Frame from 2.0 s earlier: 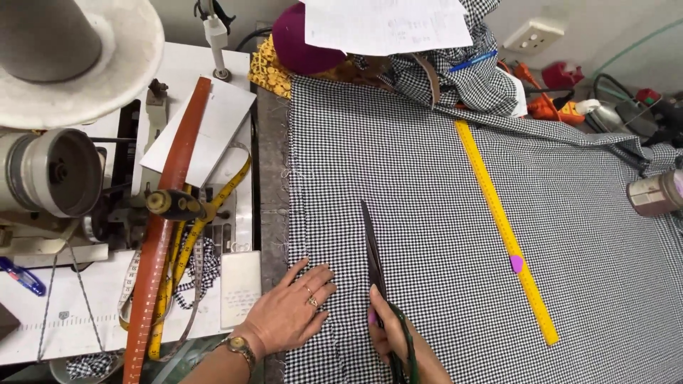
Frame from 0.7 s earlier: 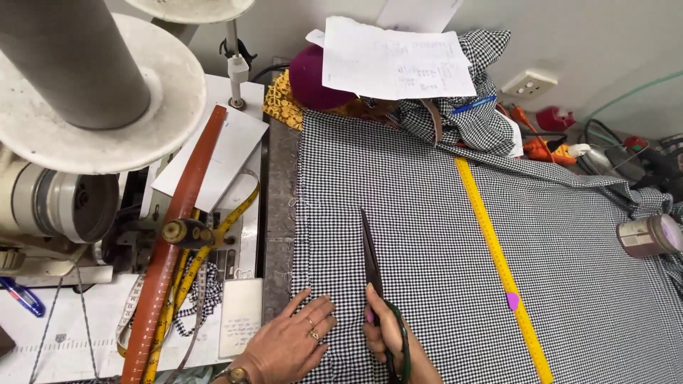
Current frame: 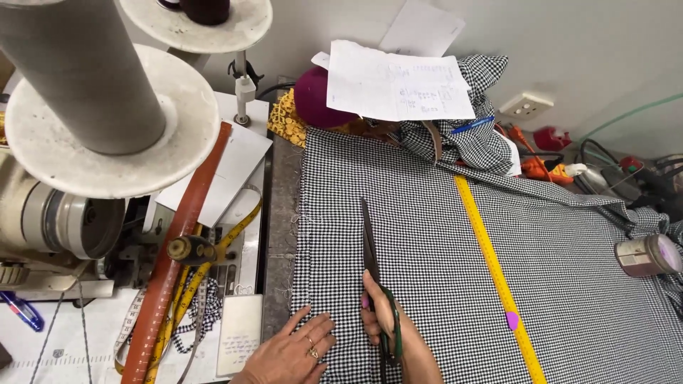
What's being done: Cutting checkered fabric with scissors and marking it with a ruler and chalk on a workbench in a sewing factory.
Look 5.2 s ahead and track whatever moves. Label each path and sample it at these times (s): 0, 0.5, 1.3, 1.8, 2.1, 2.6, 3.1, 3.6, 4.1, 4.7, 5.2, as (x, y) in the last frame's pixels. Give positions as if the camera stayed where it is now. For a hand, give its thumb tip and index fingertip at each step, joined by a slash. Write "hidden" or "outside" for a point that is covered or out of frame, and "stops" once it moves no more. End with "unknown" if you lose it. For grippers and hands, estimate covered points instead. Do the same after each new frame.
green-handled tailor scissors: (374, 277) (377, 301) (463, 378) outside (490, 383) outside (483, 364) (420, 294) (397, 280) (396, 277) (396, 292)
strip of checkered fabric: (331, 293) (331, 293) (331, 293) (331, 293) (331, 293) (331, 293) (331, 293) (331, 293) (331, 293) (327, 292) (324, 312)
left hand: (325, 367)/(337, 339) (327, 368)/(335, 339) (338, 380)/(343, 346) outside outside outside outside/(374, 367) (348, 243)/(343, 214) (352, 200)/(341, 185) (354, 212)/(347, 206) (340, 243)/(340, 236)
right hand: (365, 270)/(367, 305) (362, 297)/(373, 335) outside outside outside outside unknown

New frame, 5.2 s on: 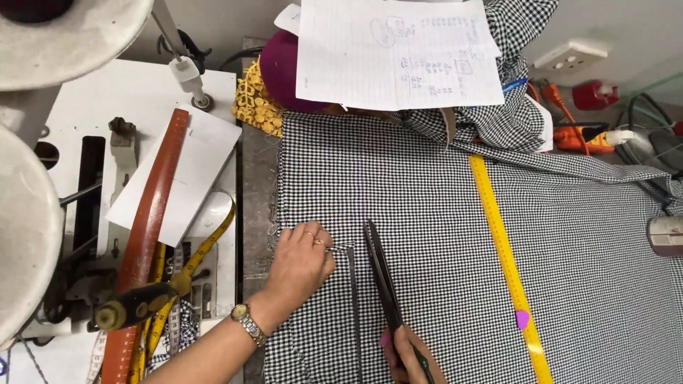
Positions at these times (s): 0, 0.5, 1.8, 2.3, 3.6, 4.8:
green-handled tailor scissors: (391, 311) (374, 298) (363, 245) (366, 228) (372, 215) (368, 197)
strip of checkered fabric: (315, 315) (316, 311) (320, 287) (320, 279) (332, 222) (331, 222)
left hand: (327, 251)/(327, 242) (328, 249)/(328, 242) (331, 246)/(329, 241) (330, 246)/(329, 241) (343, 113)/(339, 111) (338, 118)/(336, 112)
right hand: (401, 328)/(377, 345) (379, 337)/(376, 323) (352, 286)/(357, 252) (361, 233)/(356, 266) (365, 251)/(373, 224) (367, 234)/(371, 201)

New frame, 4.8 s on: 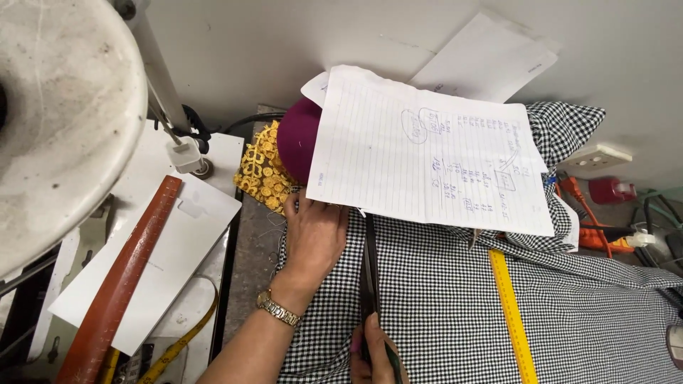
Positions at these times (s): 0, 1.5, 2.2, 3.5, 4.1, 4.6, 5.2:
left hand: (345, 212)/(343, 204) (351, 219)/(347, 232) (350, 212)/(346, 197) (347, 231)/(347, 190) (347, 232)/(344, 188) (343, 230)/(349, 193) (344, 230)/(349, 201)

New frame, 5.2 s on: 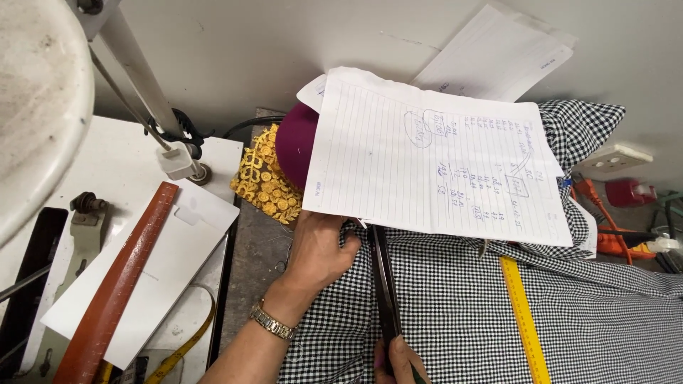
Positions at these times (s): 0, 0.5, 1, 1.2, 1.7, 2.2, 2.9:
green-handled tailor scissors: (388, 318) (387, 316) outside outside outside outside outside
strip of checkered fabric: (335, 336) (334, 337) outside outside outside outside outside
left hand: (350, 235)/(355, 206) (349, 235)/(350, 213) (351, 239)/(356, 237) (319, 318)/(332, 307) outside outside unknown
right hand: (378, 359)/(399, 335) (378, 350)/(389, 333) outside outside outside outside outside

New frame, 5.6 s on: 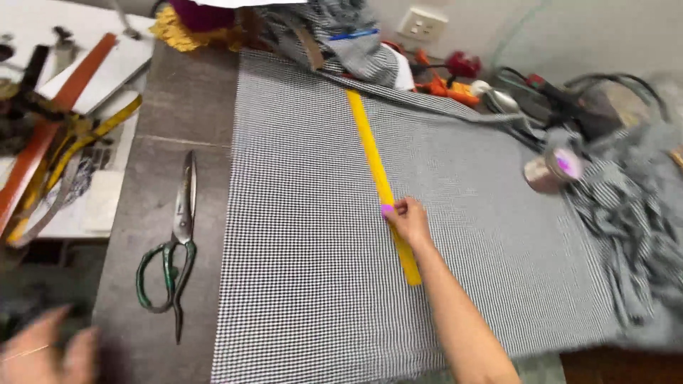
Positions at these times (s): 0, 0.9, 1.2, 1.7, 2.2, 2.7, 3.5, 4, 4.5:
green-handled tailor scissors: (181, 237) (181, 237) (176, 238) (165, 233) stops
yellow ruler: (383, 189) (380, 187) (381, 192) (383, 194) (300, 242) (239, 281) (248, 275) (248, 247) (246, 246)
purple tailor's chalk: (387, 210) (388, 207) (386, 204) (384, 203) (300, 254) (244, 293) (249, 138) (253, 127) (254, 129)
left hand: (94, 332)/(69, 305) (225, 303)/(215, 290) (182, 299)/(149, 287) (161, 287)/(130, 283) (299, 345)/(286, 331) outside outside outside outside
right hand: (382, 209)/(393, 210) (382, 208)/(388, 211) (379, 206)/(384, 206) (382, 203)/(387, 203) (301, 253)/(305, 251) (249, 288)/(252, 285) (253, 137)/(253, 135) (257, 125)/(261, 124) (257, 125)/(261, 125)

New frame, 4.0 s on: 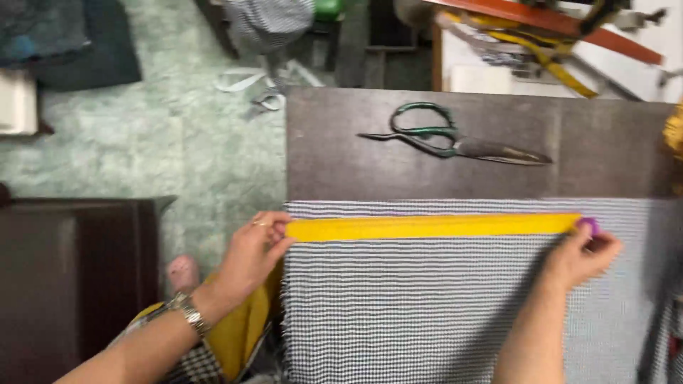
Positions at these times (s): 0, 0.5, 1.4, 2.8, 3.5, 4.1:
yellow ruler: (435, 226) (438, 224) (422, 224) (427, 226) (439, 222) (439, 222)
purple tailor's chalk: (588, 226) (588, 228) (589, 226) (486, 195) (306, 191) (312, 200)
left hand: (292, 238)/(292, 221) (293, 237)/(291, 221) (283, 248)/(295, 233) (320, 274)/(339, 242) (334, 259)/(342, 249) (331, 260)/(344, 244)
right hand: (589, 229)/(592, 235) (590, 231)/(593, 237) (588, 226)/(588, 236) (485, 195)/(490, 195) (307, 195)/(308, 188) (312, 208)/(313, 204)

